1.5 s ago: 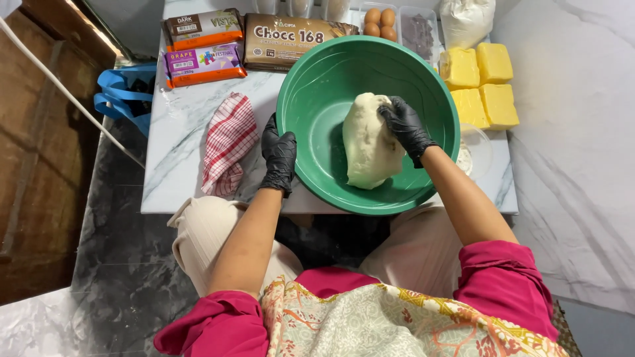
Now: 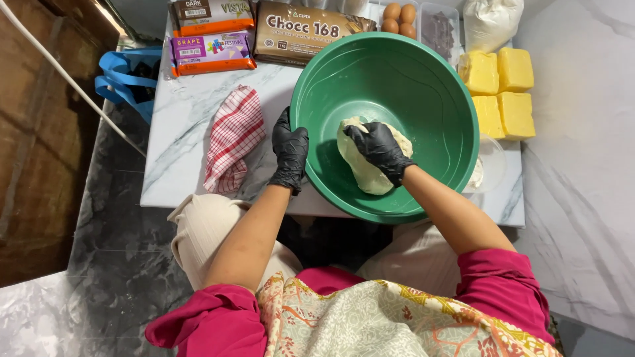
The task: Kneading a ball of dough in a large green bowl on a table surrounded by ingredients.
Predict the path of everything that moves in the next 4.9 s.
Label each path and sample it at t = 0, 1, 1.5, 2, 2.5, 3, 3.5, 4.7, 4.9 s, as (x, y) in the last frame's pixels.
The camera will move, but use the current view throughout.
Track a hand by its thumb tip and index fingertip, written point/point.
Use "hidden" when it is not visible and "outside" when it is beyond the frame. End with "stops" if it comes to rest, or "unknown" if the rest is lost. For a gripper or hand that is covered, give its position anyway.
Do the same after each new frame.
large green plastic bowl: (384, 128) (386, 129) (387, 138) (390, 149) (388, 144) (379, 140) (366, 122) (362, 130) (364, 134)
ball of pale dough: (373, 156) (354, 126) (355, 142) (367, 153) (359, 168) (380, 173) (358, 141) (353, 165) (362, 172)
left hand: (307, 128)/(298, 106) (304, 134)/(295, 110) (306, 128)/(299, 105) (311, 127)/(308, 103) (311, 124)/(308, 104) (303, 128)/(301, 108) (291, 141)/(274, 119) (278, 118)/(272, 91) (281, 120)/(272, 95)
right hand: (351, 132)/(357, 143) (338, 119)/(346, 87) (357, 130)/(372, 101) (401, 140)/(402, 128) (320, 161)/(334, 157) (395, 193)/(402, 172) (351, 115)/(348, 115) (334, 166)/(338, 160) (371, 194)/(375, 190)

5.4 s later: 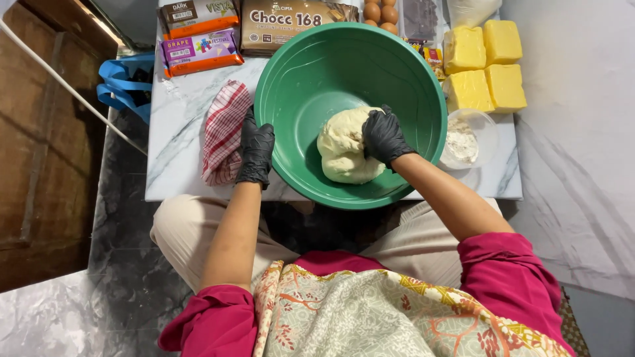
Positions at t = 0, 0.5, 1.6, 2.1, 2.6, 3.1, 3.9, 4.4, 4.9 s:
ball of pale dough: (351, 145) (347, 144) (342, 122) (349, 148) (357, 149) (344, 136) (338, 155) (340, 144) (338, 136)
left hand: (272, 123)/(259, 105) (270, 120)/(260, 103) (268, 130)/(254, 94) (267, 124)/(254, 94) (278, 139)/(246, 111) (276, 102)/(271, 69) (270, 99)/(266, 76) stops
right hand: (361, 121)/(367, 114) (355, 119)/(361, 110) (307, 98)/(314, 97) (337, 173)/(343, 170) (397, 136)/(393, 144) (343, 100)/(349, 105) (352, 174)/(353, 179) (364, 127)/(366, 125) (316, 123)/(323, 109)

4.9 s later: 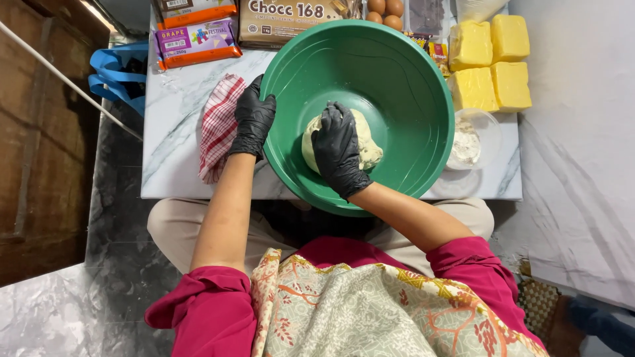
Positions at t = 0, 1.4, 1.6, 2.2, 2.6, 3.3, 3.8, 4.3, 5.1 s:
ball of pale dough: (340, 142) (348, 120) (348, 120) (352, 155) (338, 138) (330, 134) (330, 134) (330, 134) (334, 145)
left hand: (271, 97)/(265, 77) (270, 105)/(267, 81) (268, 105)/(264, 79) (269, 104)/(265, 79) (269, 108)/(264, 73) (279, 106)/(272, 74) (375, 142)/(368, 125) (389, 176)/(389, 162) (266, 118)/(251, 96)
right hand: (317, 125)/(326, 112) (383, 97)/(384, 99) (375, 76)/(376, 89) (356, 175)/(365, 171) (325, 118)/(331, 116) (411, 62)/(369, 62) (386, 56)/(351, 45) (330, 95)/(328, 80) (295, 139)/(306, 136)

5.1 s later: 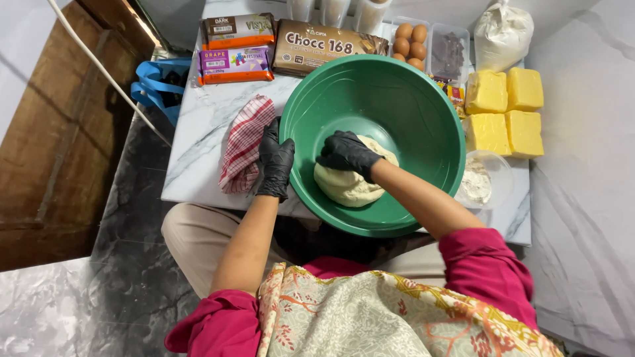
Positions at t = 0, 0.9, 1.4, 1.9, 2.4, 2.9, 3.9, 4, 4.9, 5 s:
large green plastic bowl: (372, 145) (374, 139) (376, 149) (376, 150) (375, 145) (371, 143) (374, 148) (374, 148) (374, 158) (374, 158)
ball of pale dough: (354, 172) (352, 154) (361, 166) (354, 163) (347, 169) (367, 173) (370, 166) (367, 161) (363, 168) (363, 169)
left hand: (292, 140)/(280, 119) (292, 142)/(283, 111) (321, 193)/(279, 171) (300, 126)/(297, 94) (297, 121)/(291, 92) (296, 120)/(291, 91) (296, 123)/(295, 90) (296, 124)/(296, 90) (299, 135)/(290, 107) (303, 126)/(299, 98)
right hand: (317, 162)/(327, 161) (341, 132)/(342, 126) (403, 150)/(404, 138) (354, 119)/(359, 122) (335, 178)/(338, 174) (396, 128)/(394, 132) (336, 183)/(343, 169) (328, 167)/(335, 155) (380, 116)/(378, 121) (375, 119)/(375, 125)

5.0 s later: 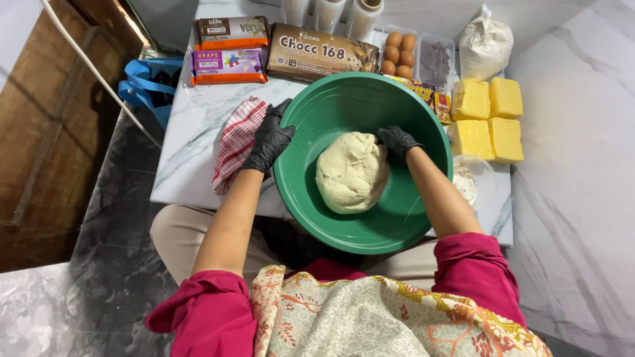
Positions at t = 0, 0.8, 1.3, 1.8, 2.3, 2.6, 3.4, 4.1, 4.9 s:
large green plastic bowl: (363, 162) (363, 162) (361, 148) (362, 157) stops
ball of pale dough: (352, 173) (358, 194) (342, 162) (349, 172) (336, 163) (337, 172) (339, 170) (338, 165) (337, 188)
left hand: (293, 129)/(290, 102) (291, 127)/(289, 103) (284, 124)/(282, 100) (299, 190)/(263, 162) (285, 127)/(281, 94) (282, 127)/(279, 98) (283, 137)/(281, 101) (285, 145)/(277, 120) (283, 136)/(277, 118)
right hand: (364, 124)/(364, 130) (369, 211)/(377, 200) (337, 126)/(345, 131) (376, 129)/(376, 128) (336, 114)/(339, 125) (305, 139)/(309, 142) (335, 154)/(341, 152) (378, 127)/(374, 124) (331, 201)/(341, 192)

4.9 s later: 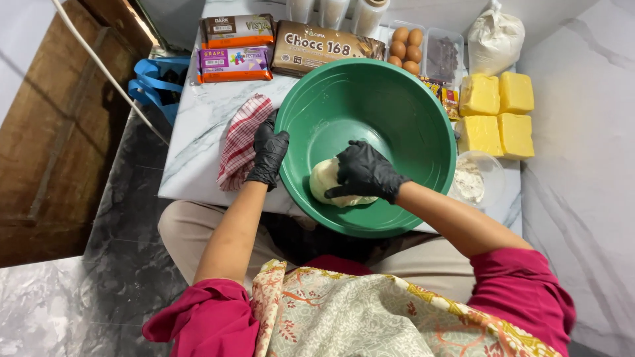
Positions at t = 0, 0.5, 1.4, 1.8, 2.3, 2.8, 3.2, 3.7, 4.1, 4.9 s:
large green plastic bowl: (365, 148) (367, 144) (366, 136) (379, 140) (379, 139) (374, 142) (376, 153) stops
ball of pale dough: (342, 181) (358, 177) (345, 152) (361, 158) (352, 155) (342, 162) (343, 172) (358, 182) (379, 173) (377, 171)
left hand: (288, 129)/(283, 111) (290, 129)/(287, 113) (299, 158)/(276, 137) (310, 133)/(277, 107) (303, 113)/(301, 81) (300, 121)/(299, 93) (300, 126)/(302, 98) (300, 126)/(304, 100) (302, 129)/(305, 101) (301, 132)/(305, 104)
right hand: (336, 194)/(346, 184) (370, 196)/(368, 188) (347, 141)/(338, 123) (410, 158)/(412, 148) (365, 115)/(366, 123) (353, 168)/(347, 162) (329, 120)/(338, 128) (330, 191)/(330, 174) (394, 170)/(396, 158) (377, 212)/(377, 212)

